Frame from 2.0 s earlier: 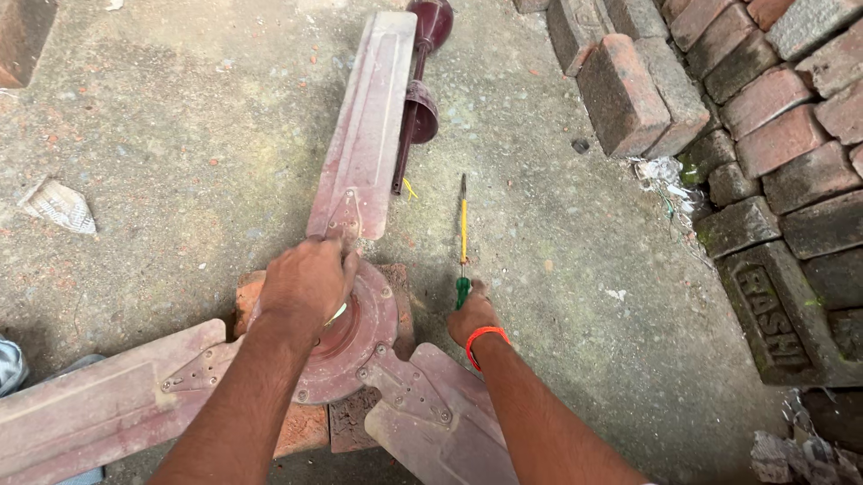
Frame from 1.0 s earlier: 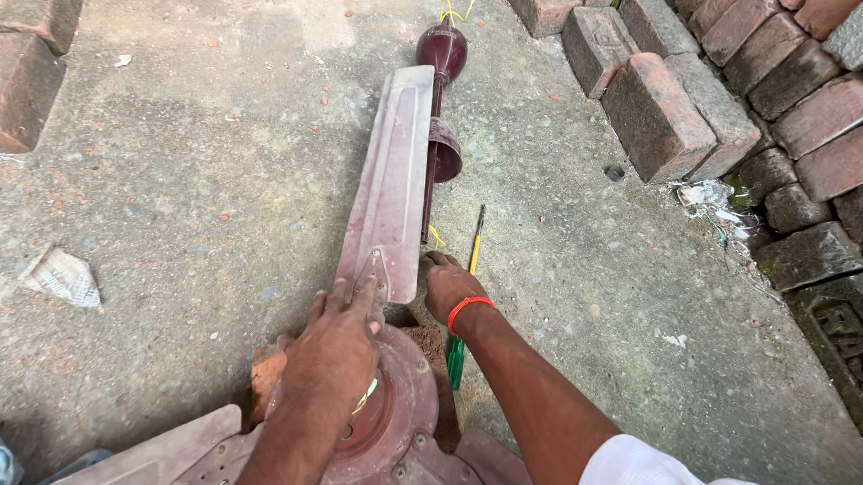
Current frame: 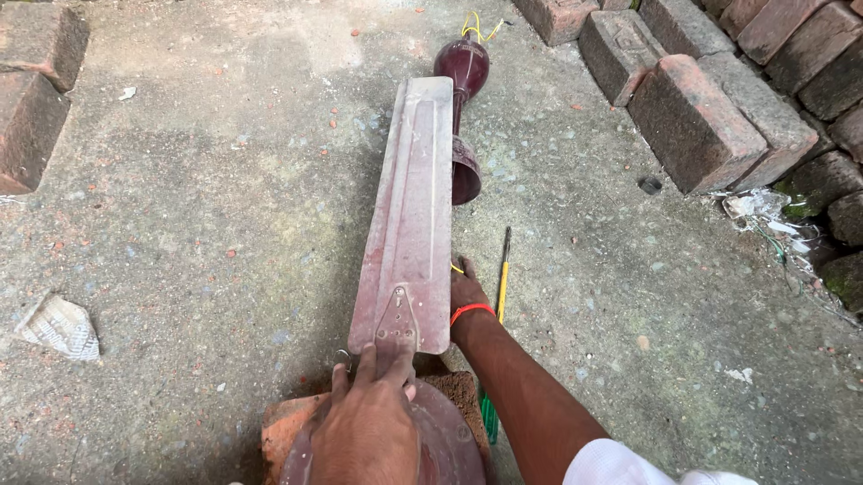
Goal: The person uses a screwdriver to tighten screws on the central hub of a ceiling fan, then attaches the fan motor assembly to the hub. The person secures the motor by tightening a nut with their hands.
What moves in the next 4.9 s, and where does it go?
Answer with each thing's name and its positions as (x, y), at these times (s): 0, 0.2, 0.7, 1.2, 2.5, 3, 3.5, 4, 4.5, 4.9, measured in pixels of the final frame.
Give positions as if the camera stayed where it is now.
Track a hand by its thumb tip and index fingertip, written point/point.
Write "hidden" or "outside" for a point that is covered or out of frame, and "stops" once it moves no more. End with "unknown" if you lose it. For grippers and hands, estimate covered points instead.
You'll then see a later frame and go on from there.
dusty maroon three-blade ceiling fan: (384, 451) (383, 451) (390, 462) outside (388, 451) (385, 451) (369, 440) (384, 482) outside outside
maroon downrod with two canopies and yellow wire: (458, 151) (458, 151) (458, 153) (455, 174) (454, 155) (426, 140) (392, 135) (470, 153) (524, 177) (691, 220)
left hand: (401, 395)/(401, 349) (403, 392)/(401, 353) (405, 404)/(377, 340) (410, 386)/(396, 317) (402, 362)/(408, 276) (393, 355)/(414, 278) (396, 351)/(414, 273) (384, 344)/(408, 271) (406, 368)/(368, 304) (370, 437)/(358, 372)
right hand: (432, 309)/(423, 273) (436, 311)/(434, 273) (397, 286)/(390, 293) (416, 281)/(409, 263) (435, 307)/(445, 277) (429, 264)/(429, 235) (357, 276)/(348, 255) (480, 272)/(457, 232) (487, 314)/(475, 297) (457, 423)/(429, 375)

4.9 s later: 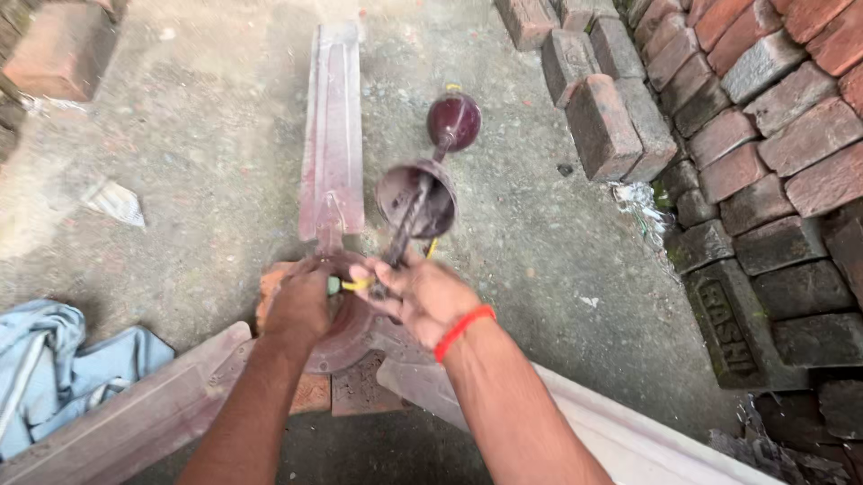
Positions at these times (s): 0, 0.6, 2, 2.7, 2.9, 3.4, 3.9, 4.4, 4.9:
maroon downrod with two canopies and yellow wire: (431, 168) (412, 173) (405, 164) (378, 144) (365, 136) (289, 130) (196, 63) (174, 85) (182, 101)
left hand: (340, 301)/(336, 268) (327, 330)/(352, 281) (352, 330)/(339, 303) (333, 338)/(336, 289) (325, 301)/(331, 277) (347, 274)/(345, 271) (320, 243)/(315, 237) (308, 259)/(303, 244) (318, 258)/(304, 231)
right hand: (384, 272)/(375, 256) (395, 307)/(390, 288) (387, 302)/(382, 278) (363, 313)/(363, 272) (360, 313)/(358, 272) (337, 331)/(324, 288) (353, 339)/(349, 284) (364, 322)/(358, 297) (377, 342)/(364, 314)

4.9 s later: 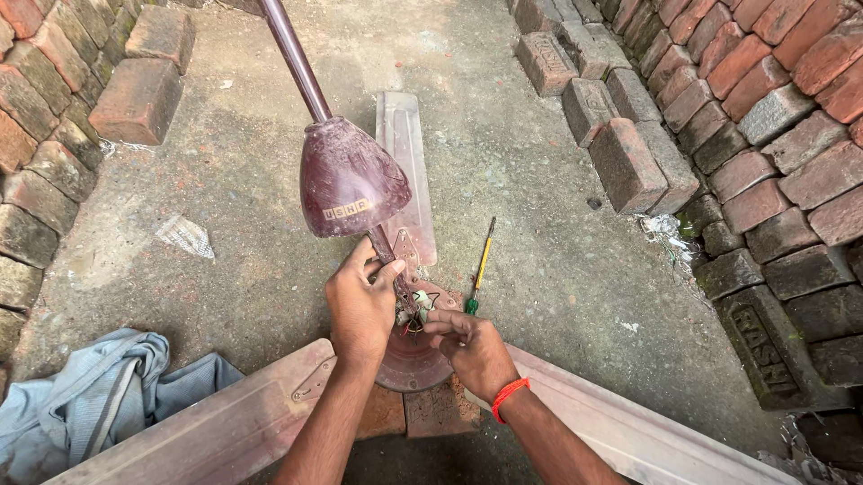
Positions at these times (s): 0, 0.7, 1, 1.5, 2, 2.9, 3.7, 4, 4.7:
maroon downrod with two canopies and yellow wire: (321, 116) (401, 122) (411, 127) (403, 122) (402, 127) (321, 149) (321, 173) stops
left hand: (399, 263)/(385, 237) (409, 273)/(405, 253) (405, 274)/(407, 251) (405, 270)/(405, 252) (406, 273)/(404, 255) (388, 281)/(374, 279) (393, 292)/(387, 294) stops
right hand: (442, 345)/(428, 318) (425, 366)/(399, 335) (420, 377)/(396, 329) (420, 383)/(401, 333) (415, 380)/(400, 333) (419, 379)/(404, 339) stops

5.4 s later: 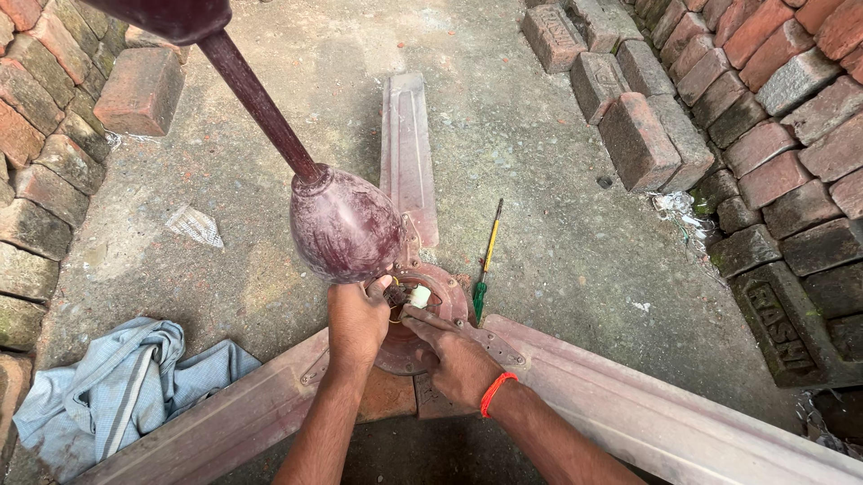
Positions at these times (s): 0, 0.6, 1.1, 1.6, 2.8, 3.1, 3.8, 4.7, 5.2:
maroon downrod with two canopies and yellow wire: (299, 159) (304, 159) (322, 160) (303, 168) (290, 153) (290, 151) (286, 155) (297, 153) (282, 158)
left hand: (387, 279)/(385, 267) (388, 280)/(385, 274) (389, 281)/(384, 273) (367, 293)/(366, 281) (305, 188)/(304, 170) (302, 193)/(306, 175) (303, 192)/(307, 176) (317, 194)/(304, 181) (304, 197)/(295, 172)
right hand: (423, 357)/(406, 320) (422, 361)/(404, 322) (451, 252)/(449, 231) (288, 217)/(322, 173) (320, 246)/(327, 174) (316, 238)/(319, 170) (305, 239)/(322, 175) (321, 262)/(334, 166) (298, 245)/(296, 189)

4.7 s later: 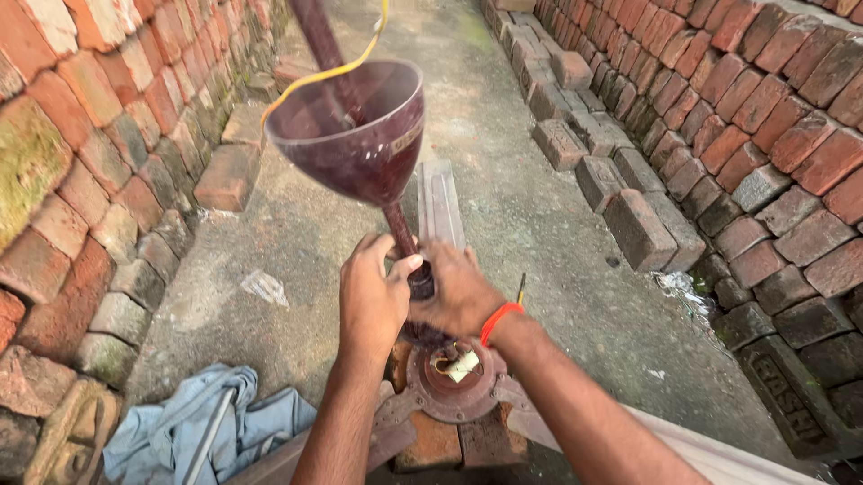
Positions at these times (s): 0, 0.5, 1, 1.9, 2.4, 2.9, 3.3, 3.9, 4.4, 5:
maroon downrod with two canopies and yellow wire: (401, 232) (393, 235) (401, 229) (401, 229) (403, 230) (405, 233) (409, 233) (411, 240) (415, 234) (437, 154)
left hand: (418, 260)/(407, 251) (408, 262)/(402, 244) (410, 261)/(404, 246) (416, 258)/(414, 252) (415, 259)/(411, 254) (417, 259)/(410, 254) (416, 255)/(405, 246) (418, 261)/(411, 255) (426, 256)/(407, 239) (417, 242)/(389, 222)
right hand: (408, 311)/(419, 241) (397, 297)/(395, 256) (399, 300)/(402, 271) (400, 289)/(402, 252) (403, 296)/(404, 257) (405, 296)/(409, 264) (410, 295)/(410, 262) (420, 297)/(426, 258) (428, 276)/(424, 259) (432, 198)/(437, 198)

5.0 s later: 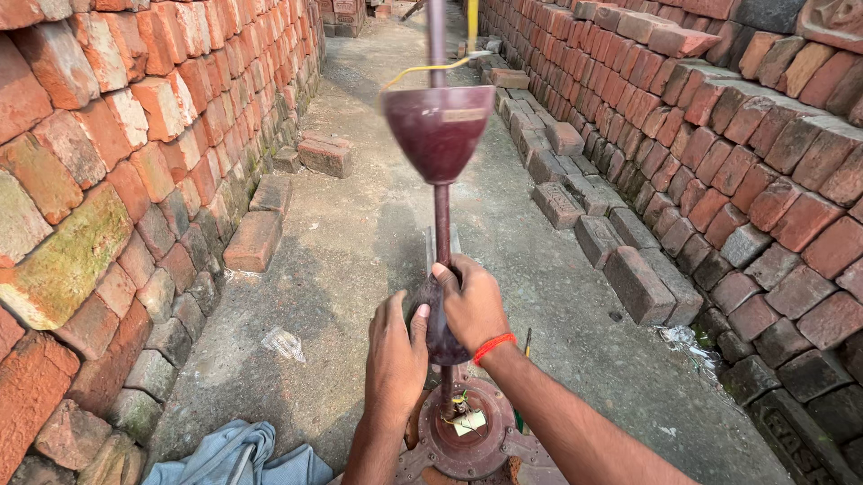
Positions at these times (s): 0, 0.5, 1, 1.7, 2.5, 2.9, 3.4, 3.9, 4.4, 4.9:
maroon downrod with two canopies and yellow wire: (442, 229) (488, 278) (455, 309) (396, 305) (413, 305) (418, 297) (384, 302) (364, 300) (345, 295) (335, 296)
left hand: (425, 306)/(400, 288) (447, 316)/(437, 325) (415, 295)/(395, 287) (382, 286)/(337, 277) (402, 279)/(375, 272) (432, 302)/(417, 277) (399, 313)/(378, 279) (381, 310)/(352, 278) (366, 305)/(329, 278) (356, 302)/(318, 280)
right hand: (438, 267)/(443, 266) (464, 274)/(459, 282) (437, 299)/(426, 301) (465, 400)/(459, 405) (488, 398)/(491, 381) (474, 400)/(468, 384) (503, 401)/(502, 382) (513, 380)/(526, 364) (503, 404)/(499, 388) (527, 367)/(527, 376)

